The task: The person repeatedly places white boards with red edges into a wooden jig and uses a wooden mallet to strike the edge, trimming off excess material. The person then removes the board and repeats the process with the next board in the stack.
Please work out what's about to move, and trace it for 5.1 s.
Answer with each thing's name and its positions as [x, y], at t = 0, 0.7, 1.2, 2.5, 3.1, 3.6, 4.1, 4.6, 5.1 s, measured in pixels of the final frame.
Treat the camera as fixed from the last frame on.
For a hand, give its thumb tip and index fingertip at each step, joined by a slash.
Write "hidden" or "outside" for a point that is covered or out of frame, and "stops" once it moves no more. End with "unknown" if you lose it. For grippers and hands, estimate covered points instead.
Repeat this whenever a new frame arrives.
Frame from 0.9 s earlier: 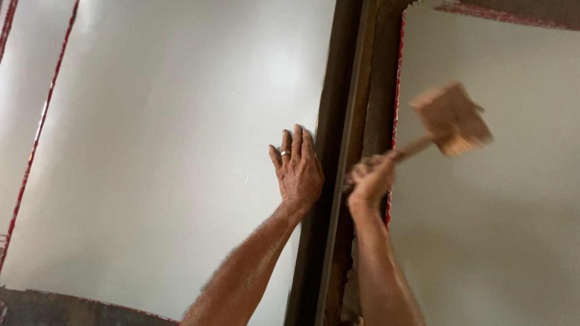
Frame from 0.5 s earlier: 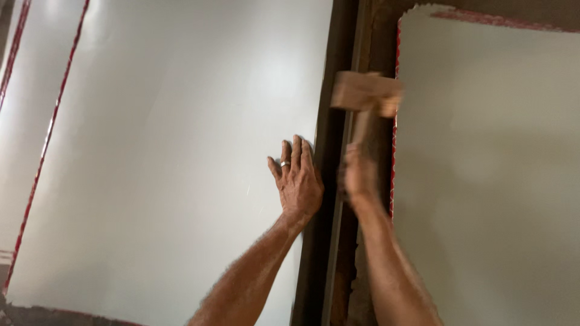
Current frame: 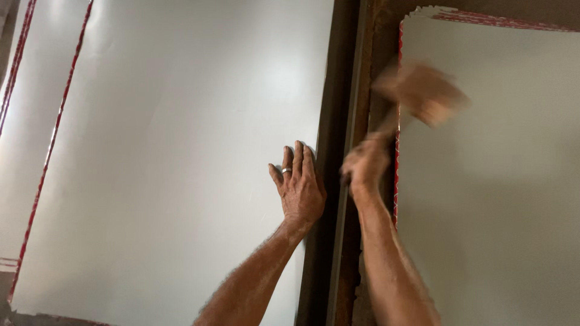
wooden mallet: [410, 107] [375, 77] [387, 109] [342, 226] [335, 265] outside outside outside [454, 309]
left hand: [313, 174]/[305, 148] [316, 173]/[305, 149] [316, 179]/[313, 149] [296, 190]/[320, 159] [297, 222]/[316, 196] [294, 223]/[312, 197] [291, 221]/[309, 196] [291, 223]/[308, 199] [292, 224]/[315, 191]
right hand: [392, 132]/[375, 147] [390, 104]/[373, 121] [368, 156]/[362, 169] [352, 266]/[349, 265] [349, 307]/[348, 307] outside outside outside [364, 307]/[347, 316]

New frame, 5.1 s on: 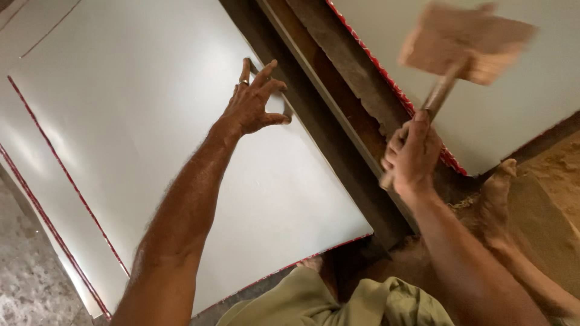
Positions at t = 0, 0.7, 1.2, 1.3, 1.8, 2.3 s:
wooden mallet: [456, 67] [382, 115] [438, 119] [400, 137] [451, 140] [573, 160]
left hand: [287, 125]/[284, 86] [287, 126]/[277, 63] [285, 128]/[276, 65] [285, 128]/[277, 65] [284, 130]/[275, 67] [330, 154]/[289, 118]
right hand: [388, 134]/[382, 153] [387, 142]/[384, 163] [410, 160]/[402, 183] [407, 167]/[401, 185] [432, 185]/[423, 204] [470, 166]/[459, 170]

